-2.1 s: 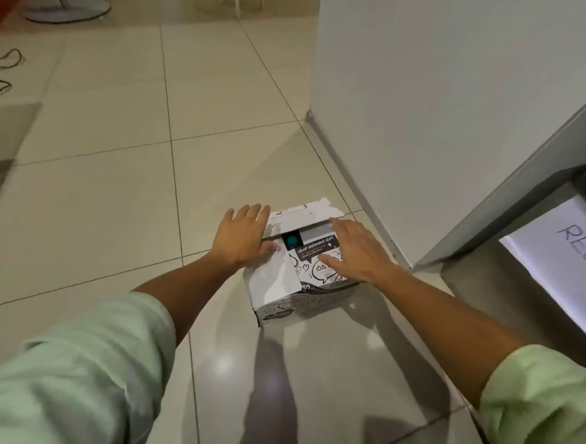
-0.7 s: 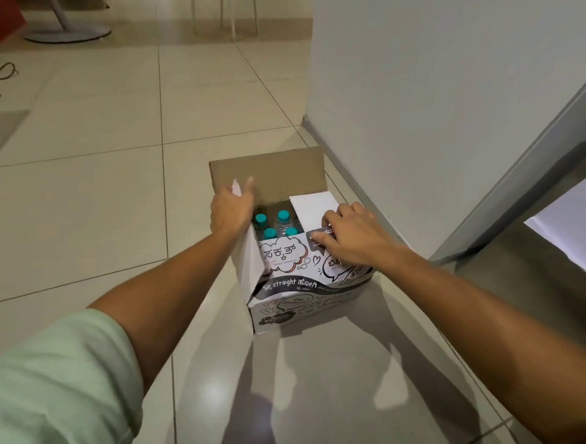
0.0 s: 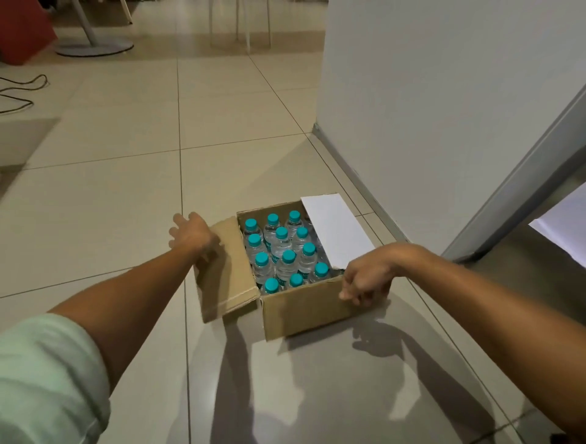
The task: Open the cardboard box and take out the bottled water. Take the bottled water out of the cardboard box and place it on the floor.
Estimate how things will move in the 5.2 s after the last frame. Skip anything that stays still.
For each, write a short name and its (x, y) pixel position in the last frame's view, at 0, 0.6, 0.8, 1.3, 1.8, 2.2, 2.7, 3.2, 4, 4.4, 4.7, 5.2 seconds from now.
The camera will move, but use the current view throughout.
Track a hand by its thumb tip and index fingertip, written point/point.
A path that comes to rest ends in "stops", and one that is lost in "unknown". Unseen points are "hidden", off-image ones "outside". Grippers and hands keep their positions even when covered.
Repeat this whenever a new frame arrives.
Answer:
cardboard box: (302, 270) (307, 274) (309, 275) (315, 271) (312, 271) (307, 270) stops
small water bottle with teal cap: (297, 283) (297, 283) (297, 283) (297, 283) (297, 283) (297, 283) (322, 273) (318, 272) (376, 250) (430, 318) (440, 363) (460, 409)
small water bottle with teal cap: (320, 274) (320, 274) (320, 274) (320, 274) (320, 274) (320, 274) (356, 266) (355, 265) (455, 254) (519, 352) (526, 393) (518, 403)
left hand: (220, 239)/(195, 223) (267, 254)/(254, 230) (263, 255)/(251, 228) (271, 247)/(263, 220) (292, 255)/(292, 229) (309, 267)/(325, 251) (322, 276)/(330, 262) (321, 278)/(323, 260) (387, 224)/(376, 210) (453, 306)/(436, 285) (466, 356)/(448, 332) (483, 416)/(476, 389)
right hand: (340, 294)/(353, 300) (324, 265)/(333, 230) (340, 240)/(348, 215) (399, 239)/(412, 209) (385, 247)/(394, 228) (337, 263)/(341, 246) (332, 271)/(344, 268) (334, 265)/(346, 262) (441, 202)/(446, 191) (487, 303)/(488, 291) (505, 361)/(505, 341) (517, 387)/(510, 369)

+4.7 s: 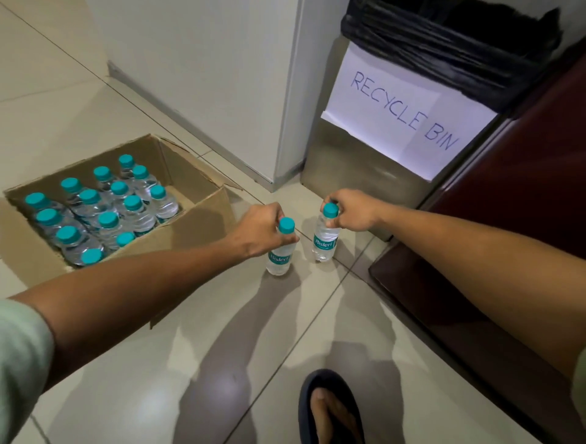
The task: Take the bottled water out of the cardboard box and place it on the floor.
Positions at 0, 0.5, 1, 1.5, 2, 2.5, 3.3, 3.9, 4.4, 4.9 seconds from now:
small water bottle with teal cap: (282, 249) (308, 276) (314, 281) (319, 287) stops
small water bottle with teal cap: (326, 234) (331, 249) (332, 256) stops
small water bottle with teal cap: (138, 215) (138, 215) (138, 215) (138, 215) (138, 215) (140, 216) (143, 218) (141, 206) (171, 175) (263, 200)
small water bottle with teal cap: (164, 204) (164, 204) (164, 204) (164, 204) (164, 204) (164, 204) (164, 208) (166, 192) (201, 148) (285, 177)
left hand: (298, 234)/(282, 223) (322, 271)/(314, 255) (333, 278)/(322, 257) (341, 285)/(329, 262) (315, 233)/(294, 241) (174, 185)/(163, 184) (149, 209)/(134, 203) (148, 190)/(127, 182) (186, 154)/(159, 141) (280, 182)/(262, 168)
right hand: (324, 225)/(323, 211) (339, 241)/(332, 230) (344, 251)/(331, 245) (348, 251)/(329, 246) (331, 217)/(308, 212) (208, 179)/(198, 166) (157, 209)/(158, 192) (154, 182)/(162, 166) (187, 120)/(201, 109) (274, 157)/(286, 146)

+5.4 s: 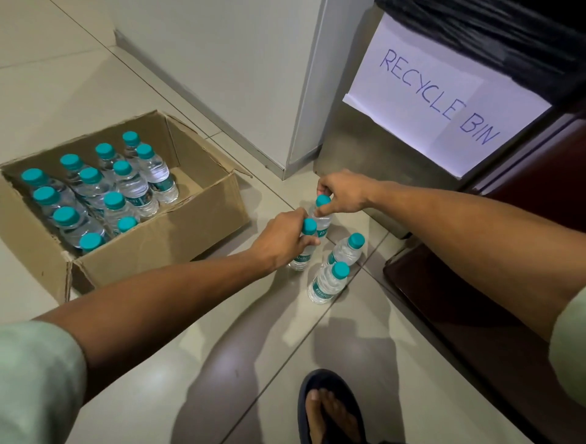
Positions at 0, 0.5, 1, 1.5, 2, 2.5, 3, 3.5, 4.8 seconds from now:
small water bottle with teal cap: (302, 245) (307, 253) (310, 258) stops
small water bottle with teal cap: (320, 218) (325, 233) (327, 231) stops
small water bottle with teal cap: (119, 211) (119, 211) (119, 211) (119, 211) (119, 211) (119, 211) (119, 211) (114, 210) (106, 161)
small water bottle with teal cap: (128, 225) (128, 225) (128, 225) (128, 225) (128, 225) (128, 225) (128, 225) (124, 225) (157, 154)
left hand: (319, 238)/(309, 223) (320, 249)/(315, 232) (324, 255)/(320, 237) (325, 256)/(320, 238) (320, 260)/(323, 232) (267, 201)/(261, 189) (148, 177)/(139, 152) (119, 218)/(126, 187) (107, 132)/(90, 120)
right hand: (313, 212)/(320, 199) (325, 230)/(325, 217) (331, 230)/(327, 219) (336, 234)/(329, 223) (335, 235)/(318, 220) (275, 190)/(264, 180) (175, 167)/(168, 147) (111, 231)/(130, 221) (146, 130)/(154, 120)

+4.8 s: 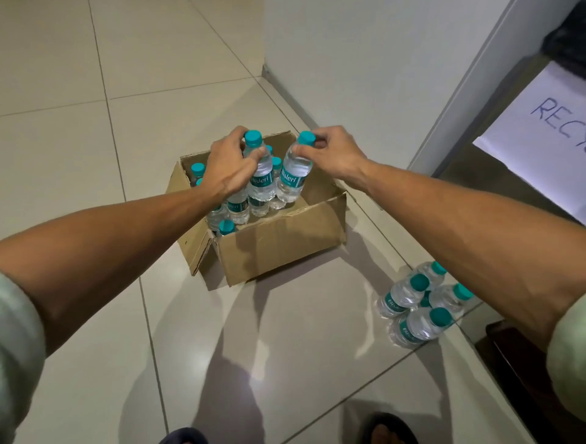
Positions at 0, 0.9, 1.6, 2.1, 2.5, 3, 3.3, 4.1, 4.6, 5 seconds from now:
small water bottle with teal cap: (259, 168) (376, 226) (388, 266) (390, 267) (388, 266) (384, 270) stops
small water bottle with teal cap: (296, 168) (401, 211) (416, 251) stops
left hand: (265, 145)/(253, 134) (393, 208)/(384, 196) (403, 260)/(400, 244) (404, 264)/(402, 248) (404, 262)/(399, 244) (372, 245)/(385, 227) (329, 184)/(336, 178) (218, 181)/(219, 163) (226, 215)/(225, 204) (223, 218)/(227, 207)
right hand: (292, 148)/(298, 140) (398, 193)/(403, 185) (417, 248)/(414, 236) (420, 253)/(410, 242) (417, 252)/(406, 241) (413, 224)/(395, 209) (373, 190)/(358, 175) (252, 185)/(246, 171) (215, 230)/(229, 226) (223, 235)/(223, 220)

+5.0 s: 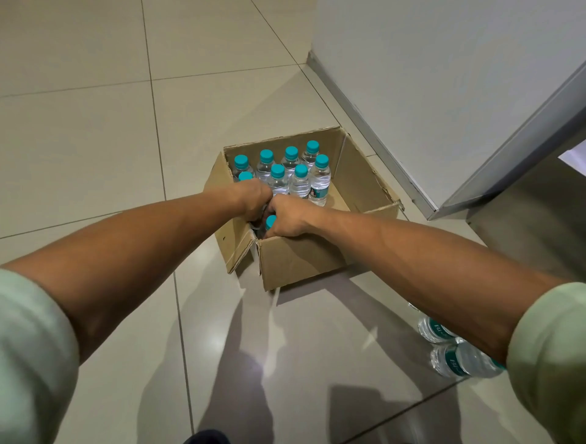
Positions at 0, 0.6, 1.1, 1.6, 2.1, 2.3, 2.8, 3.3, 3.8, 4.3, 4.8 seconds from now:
small water bottle with teal cap: (259, 218) (271, 211) (302, 167) (375, 163) (436, 198) (431, 222) (423, 248) (422, 258) (423, 258) (417, 263) (417, 263)
small water bottle with teal cap: (271, 225) (299, 211) (344, 176) (436, 148) (482, 193) (474, 217) (463, 243) (460, 249) stops
left hand: (263, 216)/(268, 205) (275, 212)/(275, 187) (319, 161)/(298, 134) (401, 151)/(386, 124) (468, 190)/(449, 162) (456, 218)/(443, 192) (442, 250)/(435, 226) (440, 260)/(434, 238) (443, 258)/(436, 237) (427, 256)/(443, 224) (373, 189)/(391, 170)
right hand: (262, 236)/(263, 219) (289, 215)/(294, 206) (337, 155)/(346, 145) (446, 105)/(452, 100) (482, 158)/(493, 148) (466, 189)/(477, 178) (455, 227)/(463, 212) (450, 240)/(453, 225) (450, 243)/(450, 228) (469, 220)/(450, 212) (441, 179)/(431, 166)

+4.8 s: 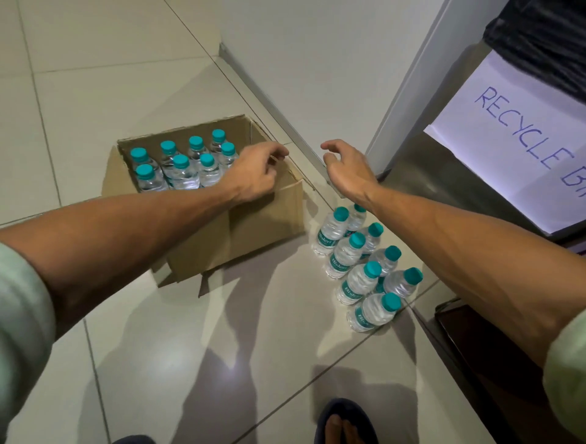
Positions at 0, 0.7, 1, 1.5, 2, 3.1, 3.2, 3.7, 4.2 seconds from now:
small water bottle with teal cap: (151, 180) (151, 180) (156, 196) (160, 196) (161, 193) (260, 165) (278, 175) (292, 225) (289, 244)
small water bottle with teal cap: (185, 174) (185, 174) (185, 174) (184, 188) (194, 190) (299, 158) (313, 168) (320, 220) (312, 240)
left hand: (271, 169)/(286, 150) (160, 171)/(155, 144) (158, 187)/(152, 166) (176, 197)/(160, 179) (176, 185)/(164, 172) (283, 137)/(272, 131) (302, 150)/(289, 143) (317, 211)/(298, 205) (307, 240)/(301, 222)
right hand: (329, 155)/(322, 144) (222, 155)/(223, 122) (195, 173)/(186, 143) (181, 184)/(178, 158) (192, 194)/(189, 169) (290, 146)/(299, 121) (304, 156)/(312, 131) (321, 221)/(317, 196) (325, 240)/(314, 225)

